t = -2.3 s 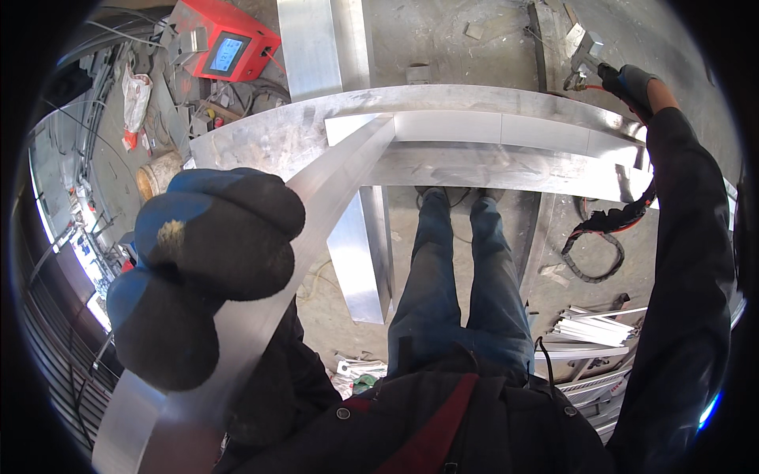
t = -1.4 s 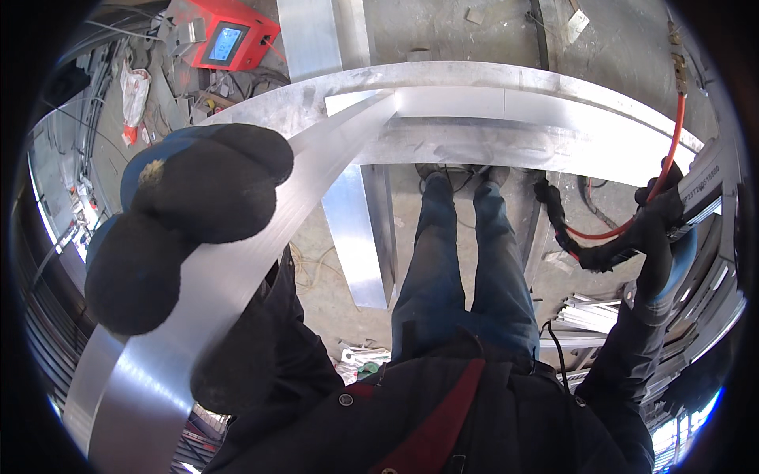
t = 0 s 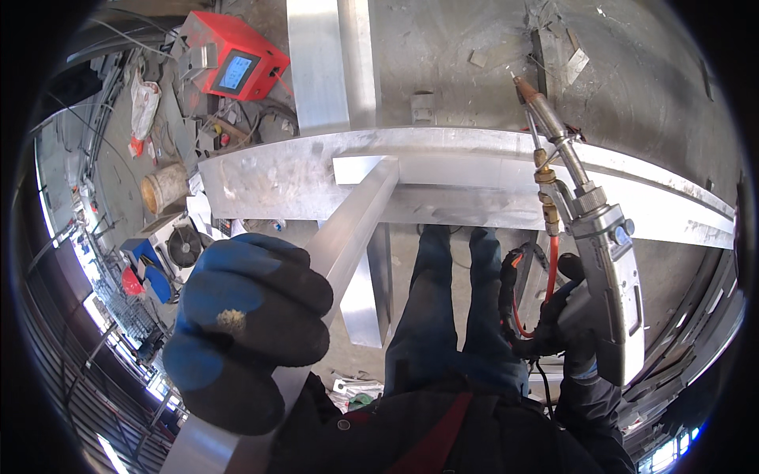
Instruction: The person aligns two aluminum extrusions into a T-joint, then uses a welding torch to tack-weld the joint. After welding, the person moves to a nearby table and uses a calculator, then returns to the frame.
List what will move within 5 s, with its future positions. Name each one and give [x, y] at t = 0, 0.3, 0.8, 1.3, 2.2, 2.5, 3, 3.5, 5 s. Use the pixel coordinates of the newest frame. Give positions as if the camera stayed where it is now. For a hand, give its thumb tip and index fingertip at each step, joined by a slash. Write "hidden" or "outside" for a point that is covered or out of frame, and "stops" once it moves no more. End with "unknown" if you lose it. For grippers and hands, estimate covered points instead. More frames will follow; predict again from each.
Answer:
silver laser welding gun: [605, 243] [593, 243] [580, 244] [559, 261] [566, 247] [566, 250] [555, 255] [572, 211] [589, 189]
square aluminum tube: [334, 251] [334, 271] [276, 264] [295, 281] [299, 282] [303, 286] [327, 273] [326, 252] [328, 254]
left hand: [282, 443]/[268, 356] [260, 457]/[236, 315] [167, 411]/[187, 251] [199, 418]/[160, 331] [185, 388]/[184, 328] [190, 382]/[208, 336] [206, 400]/[261, 370] [247, 388]/[269, 367] [213, 383]/[267, 372]
right hand: [574, 307]/[552, 281] [567, 304]/[539, 283] [561, 331]/[527, 304] [545, 330]/[512, 321] [536, 322]/[534, 276] [548, 325]/[531, 280] [543, 310]/[526, 292] [551, 282]/[532, 258] [570, 245]/[548, 209]

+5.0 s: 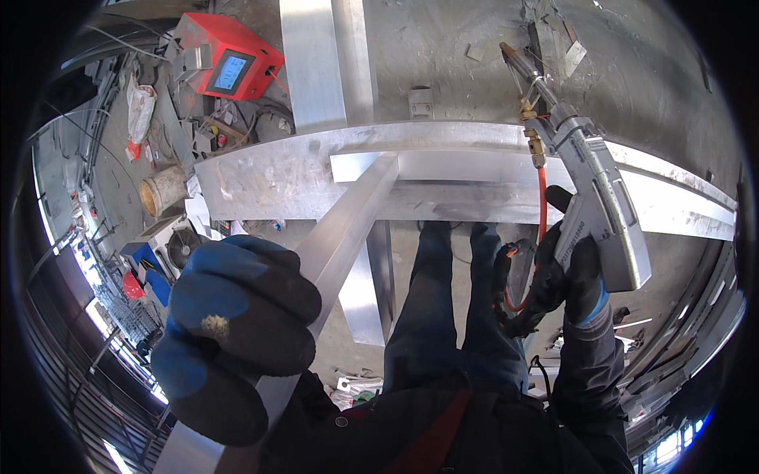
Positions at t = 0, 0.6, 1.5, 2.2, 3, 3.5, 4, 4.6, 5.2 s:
silver laser welding gun: [593, 180] [594, 182] [595, 182] [596, 182] [592, 200] [595, 197] [603, 203] [597, 203] [590, 207]
square aluminum tube: [328, 252] [331, 254] [334, 256] [334, 257] [331, 279] [328, 295] [291, 291] [274, 258] [290, 270]
left hand: [211, 393]/[268, 378] [231, 422]/[263, 400] [197, 403]/[282, 388] [226, 413]/[267, 389] [258, 440]/[268, 408] [236, 448]/[235, 388] [207, 430]/[210, 342] [169, 417]/[183, 287] [167, 434]/[161, 288]
right hand: [576, 237]/[552, 202] [580, 231]/[554, 199] [580, 232]/[558, 197] [573, 237]/[554, 202] [574, 252]/[552, 217] [578, 258]/[557, 221] [583, 259]/[553, 221] [584, 262]/[546, 246] [579, 266]/[544, 241]

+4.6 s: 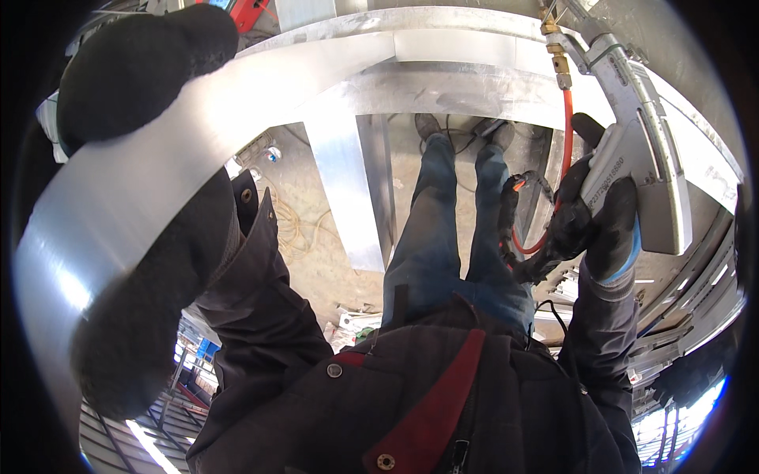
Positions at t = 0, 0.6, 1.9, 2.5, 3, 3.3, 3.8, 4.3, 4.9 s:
silver laser welding gun: [634, 109] [627, 112] [545, 162] [527, 153] [518, 147] [515, 144] [513, 145] [510, 143] [530, 138]
square aluminum tube: [208, 130] [227, 145] [273, 66] [267, 75] [266, 76] [267, 74] [269, 80] [271, 83] [268, 117]
left hand: [101, 367]/[68, 162] [104, 389]/[38, 160] [139, 358]/[144, 261] [138, 352]/[157, 275] [147, 351]/[148, 267] [156, 376]/[145, 287] [169, 380]/[138, 286] [181, 407]/[128, 321] [163, 398]/[104, 314]
right hand: [625, 173]/[573, 155] [620, 177]/[570, 149] [546, 248]/[516, 215] [522, 230]/[500, 227] [518, 225]/[496, 219] [515, 219]/[492, 200] [508, 214]/[490, 216] [502, 214]/[488, 220] [524, 214]/[501, 200]

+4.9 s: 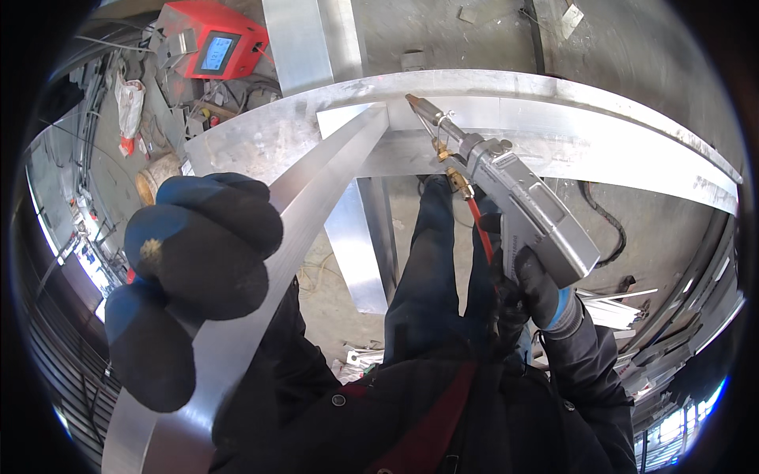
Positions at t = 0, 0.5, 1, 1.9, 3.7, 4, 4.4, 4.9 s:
silver laser welding gun: [512, 187] [511, 190] [509, 195] [494, 196] [495, 208] [497, 212] [497, 202] [497, 198]
square aluminum tube: [296, 213] [289, 214] [292, 216] [307, 210] [302, 215] [299, 216] [301, 214] [310, 204]
left hand: [219, 421]/[184, 362] [218, 429]/[175, 371] [227, 435]/[179, 385] [235, 438]/[181, 395] [227, 448]/[175, 393] [224, 444]/[180, 377] [231, 442]/[181, 375] [231, 440]/[185, 367]
right hand: [509, 257]/[489, 245] [504, 254]/[492, 273] [498, 261]/[487, 270] [490, 261]/[475, 248] [491, 269]/[477, 240] [495, 278]/[484, 256] [497, 272]/[481, 274] [495, 261]/[475, 246]

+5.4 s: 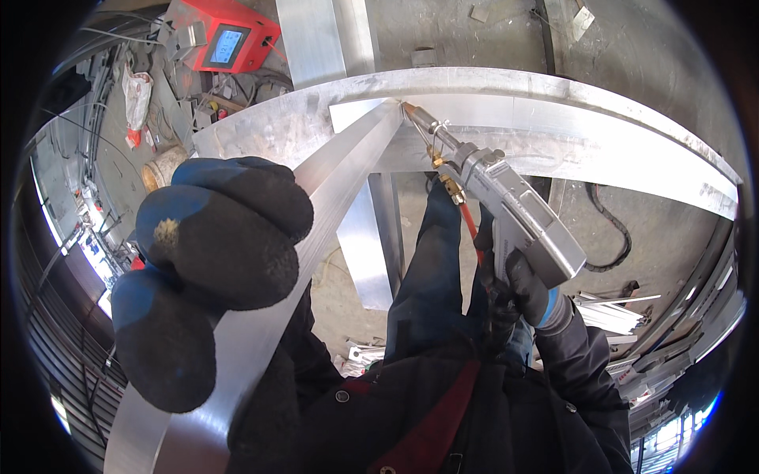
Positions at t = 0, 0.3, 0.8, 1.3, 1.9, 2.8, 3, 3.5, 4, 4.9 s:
silver laser welding gun: [504, 193] [503, 194] [504, 200] [503, 209] [562, 262] [684, 378] [681, 416] outside outside [353, 460]
square aluminum tube: [324, 196] [321, 198] [322, 197] [320, 196] [244, 304] hidden hidden hidden hidden hidden
left hand: [236, 431]/[196, 348] [235, 428]/[195, 342] [241, 432]/[194, 347] [212, 421]/[144, 298] [230, 388]/[210, 163] [387, 426]/[350, 404] [461, 447]/[452, 427] outside outside [316, 458]/[322, 436]
right hand: [502, 256]/[482, 239] [500, 257]/[480, 242] [499, 262]/[481, 235] [505, 271]/[484, 247] [551, 303]/[539, 271] [651, 435]/[647, 374] [651, 461]/[644, 409] outside outside outside/[359, 470]

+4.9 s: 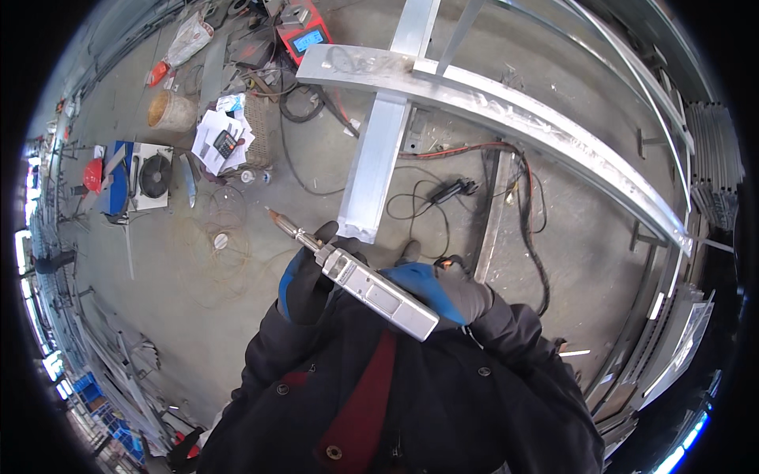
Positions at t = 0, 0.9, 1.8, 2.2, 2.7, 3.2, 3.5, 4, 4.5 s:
silver laser welding gun: [359, 282] [393, 220] [396, 120] [401, 102] [409, 78] stops
square aluminum tube: [464, 24] [464, 24] [464, 24] [449, 7] hidden hidden hidden hidden hidden
left hand: [313, 249]/[331, 226] [339, 181]/[359, 176] outside outside outside outside outside outside outside
right hand: [398, 315]/[378, 276] [358, 264]/[364, 248] [368, 143]/[398, 133] [378, 117]/[407, 109] [391, 91]/[412, 93] [396, 96]/[418, 91] stops

